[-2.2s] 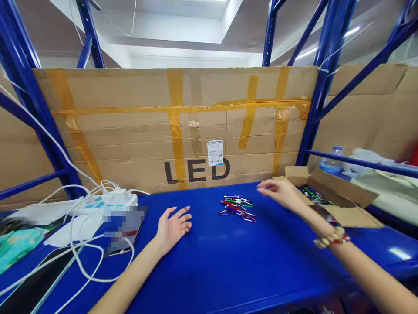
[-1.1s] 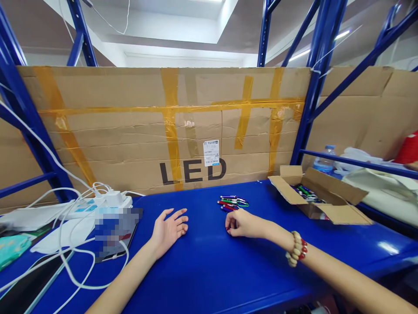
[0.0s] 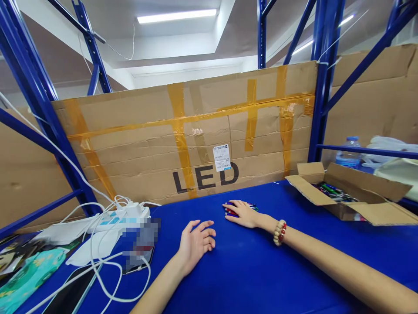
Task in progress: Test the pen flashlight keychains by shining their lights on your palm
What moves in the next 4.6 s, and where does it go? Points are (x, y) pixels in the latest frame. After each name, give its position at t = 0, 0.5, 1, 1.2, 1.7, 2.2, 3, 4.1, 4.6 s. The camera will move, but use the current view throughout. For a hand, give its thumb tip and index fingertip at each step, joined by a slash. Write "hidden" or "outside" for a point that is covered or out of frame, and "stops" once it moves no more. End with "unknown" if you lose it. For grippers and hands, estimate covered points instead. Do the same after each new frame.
purple pen flashlight keychain: hidden hidden hidden (204, 241) (213, 234) (216, 236) (217, 236) (217, 236) (216, 240)
bunch of colored pen flashlight keychains: (239, 208) (179, 223) (183, 220) stops
left hand: (202, 221)/(213, 224) (205, 229)/(197, 247) (197, 220)/(193, 241) (197, 220)/(197, 234) (209, 225)/(211, 228) (213, 227)/(211, 225) (201, 221)/(204, 223) stops
right hand: (225, 217)/(222, 206) (170, 243)/(165, 220) (189, 241)/(187, 234) (211, 243)/(208, 241) (216, 232)/(215, 233) (210, 236)/(211, 245) (209, 240)/(208, 241) (210, 242)/(208, 242) (209, 246)/(206, 244)

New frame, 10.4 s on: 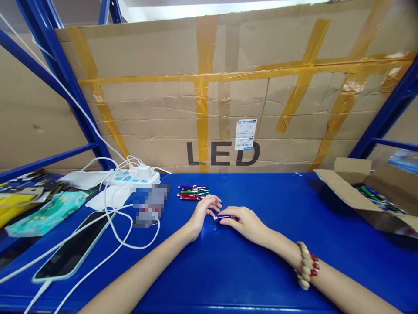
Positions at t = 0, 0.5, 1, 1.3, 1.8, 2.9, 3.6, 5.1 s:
purple pen flashlight keychain: (225, 217) (223, 218) (227, 218) (226, 218) (227, 218) (225, 213) (224, 218) (259, 188)
red pen flashlight keychain: (189, 198) (189, 198) (189, 198) (189, 198) (189, 198) (189, 198) (189, 198) (201, 199)
left hand: (216, 198)/(221, 202) (216, 199)/(221, 202) (217, 199)/(221, 202) (217, 199)/(221, 202) (217, 199)/(221, 202) (217, 199)/(220, 201) (215, 198)/(220, 201) (198, 200)/(197, 197)
right hand: (219, 220)/(215, 219) (220, 216)/(215, 219) (219, 218)/(215, 219) (220, 215)/(217, 222) (218, 224)/(216, 221) (221, 215)/(215, 212) (219, 222)/(212, 217) (268, 191)/(254, 186)

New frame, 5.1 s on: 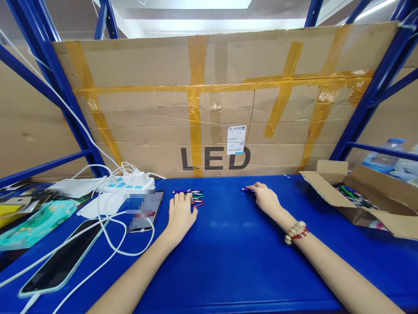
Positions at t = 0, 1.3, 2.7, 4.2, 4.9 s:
red pen flashlight keychain: (195, 203) (211, 212) (211, 211) (209, 214) (211, 207)
left hand: (192, 204)/(192, 201) (212, 210)/(214, 208) (210, 210)/(214, 211) (201, 216)/(204, 214) (212, 210)/(212, 210)
right hand: (259, 194)/(246, 189) (223, 207)/(218, 201) (219, 205)/(218, 208) stops

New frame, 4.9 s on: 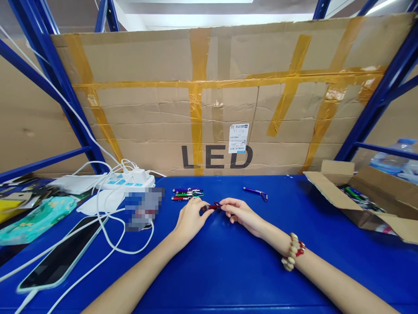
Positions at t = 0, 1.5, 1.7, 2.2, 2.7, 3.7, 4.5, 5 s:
red pen flashlight keychain: (211, 207) (205, 210) (207, 210) (211, 207) (216, 206) (223, 200) (220, 205) (224, 207)
left hand: (212, 209)/(212, 209) (199, 209)/(208, 203) (202, 208)/(207, 205) (211, 205)/(211, 206) (213, 205)/(217, 207) (206, 197)/(212, 200) (212, 205)/(215, 205) (208, 200)/(210, 200)
right hand: (220, 207)/(219, 205) (217, 221)/(209, 210) (219, 219)/(209, 210) (221, 214)/(219, 212) (218, 212)/(216, 206) (223, 202)/(216, 200) (220, 206)/(211, 200) (218, 208)/(213, 207)

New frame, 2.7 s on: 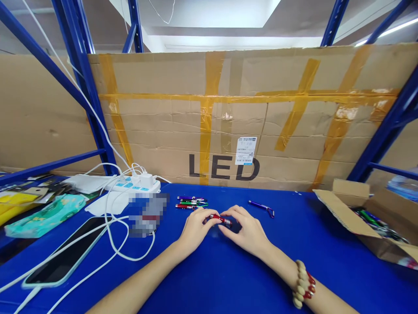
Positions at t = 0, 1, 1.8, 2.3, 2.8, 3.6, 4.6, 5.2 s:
red pen flashlight keychain: (221, 218) (228, 213) (225, 217) (229, 220) (227, 224) (217, 223) (216, 221) (212, 222)
left hand: (218, 217)/(221, 219) (211, 208)/(217, 211) (217, 216)/(220, 216) (213, 211)/(215, 211) (213, 211)/(217, 213) (211, 212)/(217, 214) (209, 213)/(214, 217) (206, 209)/(210, 214)
right hand: (222, 225)/(221, 218) (228, 215)/(221, 212) (225, 218)/(216, 211) (223, 220)/(218, 219) (223, 225)/(216, 225) (216, 227)/(213, 222) (210, 224)/(207, 224) (211, 224)/(201, 217)

